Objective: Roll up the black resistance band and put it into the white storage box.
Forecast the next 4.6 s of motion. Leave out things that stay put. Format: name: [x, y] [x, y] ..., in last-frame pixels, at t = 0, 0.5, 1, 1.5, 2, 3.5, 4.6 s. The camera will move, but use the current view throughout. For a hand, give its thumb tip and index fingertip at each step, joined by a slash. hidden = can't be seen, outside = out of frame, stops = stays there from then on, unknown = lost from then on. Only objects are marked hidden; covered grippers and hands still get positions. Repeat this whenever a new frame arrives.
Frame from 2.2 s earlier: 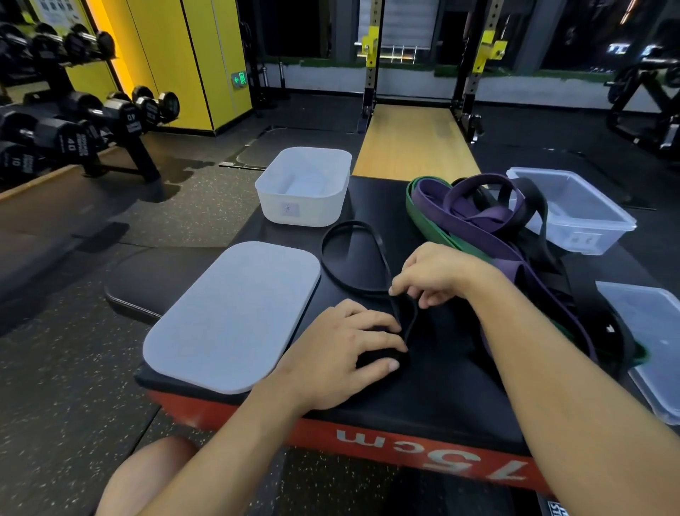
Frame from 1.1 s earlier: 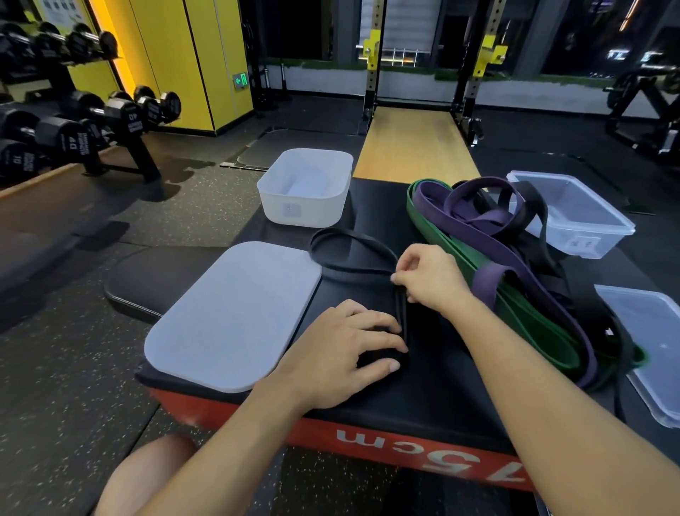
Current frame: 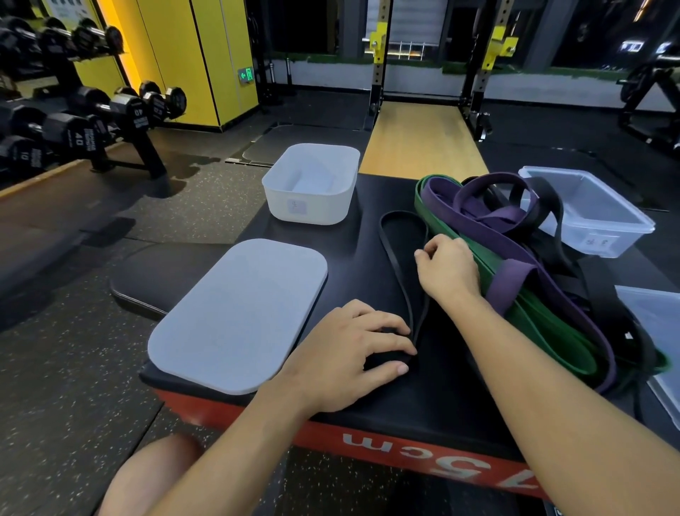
black resistance band: [409, 309] [412, 308] [407, 312] [394, 347] [391, 338] [387, 340] [384, 333]
left hand: [407, 361]/[415, 348] [407, 361]/[415, 349] [407, 361]/[416, 347] [402, 375]/[411, 341] [390, 377]/[381, 334] [400, 370]/[390, 331] [399, 347]/[379, 343]
right hand: [419, 249]/[426, 251] [421, 261]/[419, 257] [417, 338]/[411, 333] [417, 356]/[408, 337] [398, 379]/[403, 319] [411, 346]/[400, 329] [408, 351]/[402, 332]

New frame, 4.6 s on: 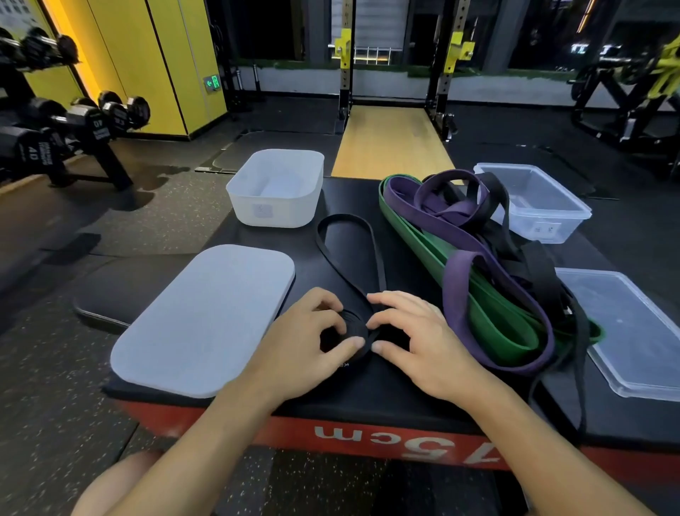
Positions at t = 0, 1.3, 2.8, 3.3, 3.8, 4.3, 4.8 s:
black resistance band: [348, 328] [354, 333] [370, 338] [368, 334] [367, 335] [362, 335] [359, 332]
left hand: [362, 340]/[345, 338] [353, 331]/[345, 336] [331, 348]/[366, 341] [353, 342]/[358, 340] [351, 348]/[350, 332] [368, 346]/[352, 322] [364, 338]/[349, 306]
right hand: [373, 344]/[366, 326] [379, 324]/[368, 319] [358, 380]/[365, 317] [361, 368]/[373, 327] [362, 374]/[373, 324] [366, 375]/[369, 328] [349, 379]/[367, 326]

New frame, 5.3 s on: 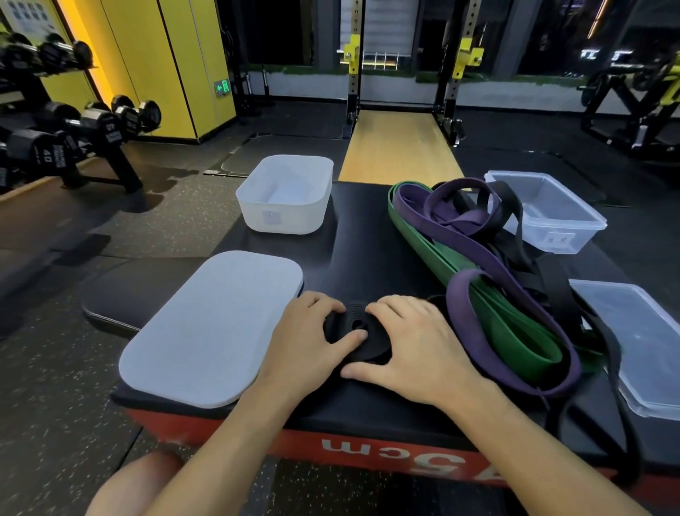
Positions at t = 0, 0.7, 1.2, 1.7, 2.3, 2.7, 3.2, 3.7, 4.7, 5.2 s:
black resistance band: [360, 329] [371, 333] [369, 331] [372, 332] [371, 333] [373, 342] [378, 345] [378, 341] [376, 349] [374, 343]
left hand: [362, 331]/[348, 312] [373, 344]/[366, 320] [371, 343]/[368, 317] [376, 346]/[370, 331] [374, 346]/[375, 332] [355, 342]/[391, 327] stops
right hand: [346, 364]/[365, 312] [425, 347]/[409, 347] [410, 346]/[409, 346] [397, 343]/[396, 341] [394, 348]/[393, 332] [400, 350]/[390, 331] [428, 369]/[416, 351] [441, 317]/[439, 308] [409, 395]/[388, 334] [415, 357]/[405, 356]

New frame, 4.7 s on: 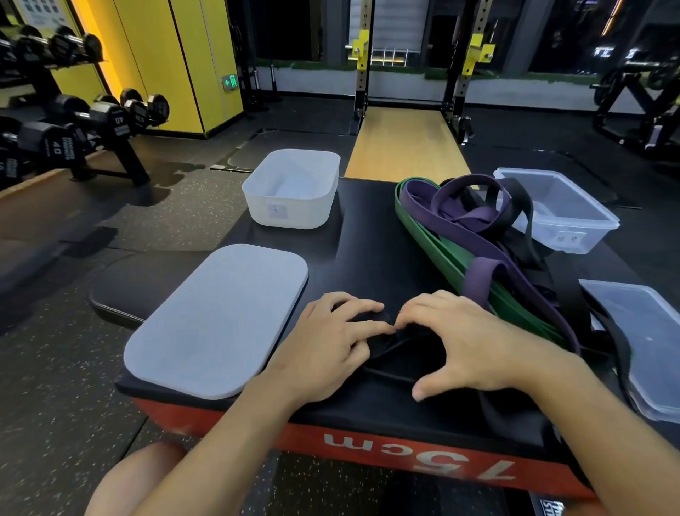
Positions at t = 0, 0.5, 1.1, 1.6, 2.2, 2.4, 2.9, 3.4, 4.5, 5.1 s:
black resistance band: [380, 345] [378, 339] [377, 337] [376, 329] [366, 332] [364, 329] [359, 325] stops
left hand: [361, 336]/[392, 325] [359, 334]/[392, 325] [358, 334]/[390, 326] [368, 336]/[375, 324] [371, 337]/[377, 322] [370, 339]/[360, 317] [369, 338]/[355, 300] [349, 315]/[350, 281] [362, 289]/[365, 288] [354, 285]/[355, 280]
right hand: [412, 392]/[393, 330] [420, 354]/[409, 353] [402, 330]/[399, 329] [397, 320]/[395, 311] [394, 297]/[376, 282] [387, 301]/[373, 273] [339, 371]/[356, 279] [351, 363]/[353, 294] [352, 368]/[359, 287] [368, 306]/[371, 282]

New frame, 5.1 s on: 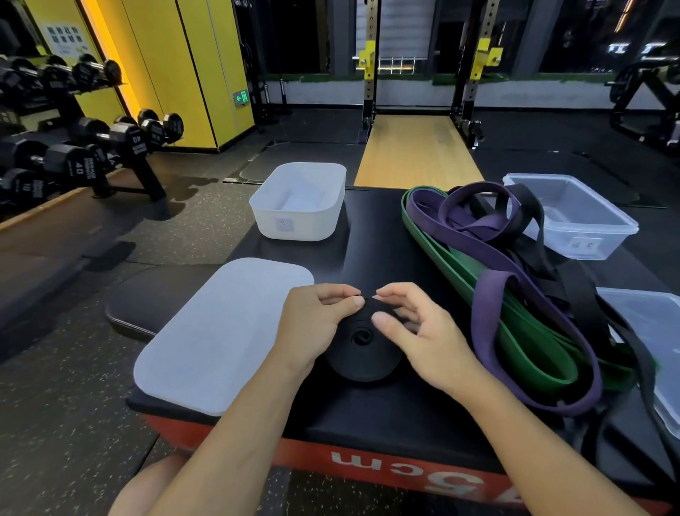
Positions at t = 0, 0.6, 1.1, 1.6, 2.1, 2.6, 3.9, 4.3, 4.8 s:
black resistance band: [363, 339] [370, 354] [377, 312] [366, 312] [355, 336] [359, 286] [311, 194] [309, 211] [312, 219]
left hand: [360, 299]/[360, 294] [377, 308]/[381, 299] [371, 308]/[348, 284] [355, 301]/[352, 268] [350, 320]/[367, 291] [352, 273]/[345, 230] [285, 201]/[301, 190] [287, 221]/[294, 218] [298, 224]/[299, 211]
right hand: [373, 321]/[376, 296] [376, 319]/[388, 316] [400, 282]/[407, 283] [399, 294]/[414, 300] [381, 338]/[377, 324] [380, 298]/[375, 297] [319, 186]/[314, 173] [314, 202]/[305, 193] [318, 215]/[304, 209]

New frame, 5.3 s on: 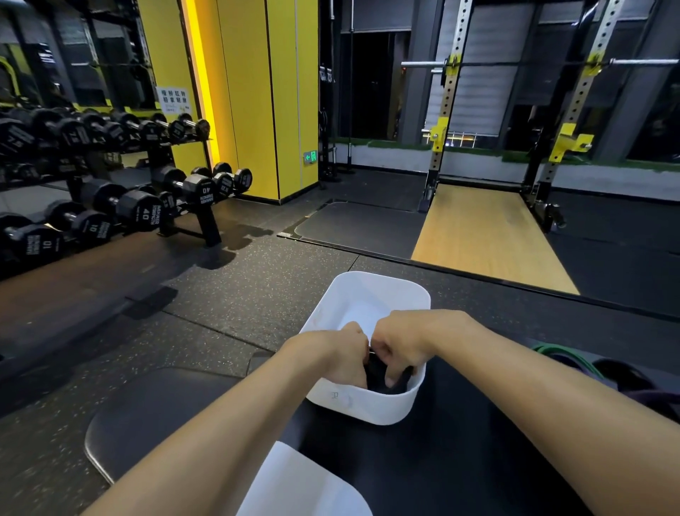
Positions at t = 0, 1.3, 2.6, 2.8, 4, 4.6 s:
left hand: [359, 388]/[357, 364] [360, 384]/[371, 354] [384, 380]/[367, 348] [379, 392]/[369, 349] [367, 394]/[361, 351] [372, 397]/[373, 357]
right hand: [389, 382]/[395, 365] [388, 393]/[411, 390] [401, 376]/[410, 369] [400, 369]/[404, 361] [410, 363]/[402, 363] [411, 381]/[405, 371]

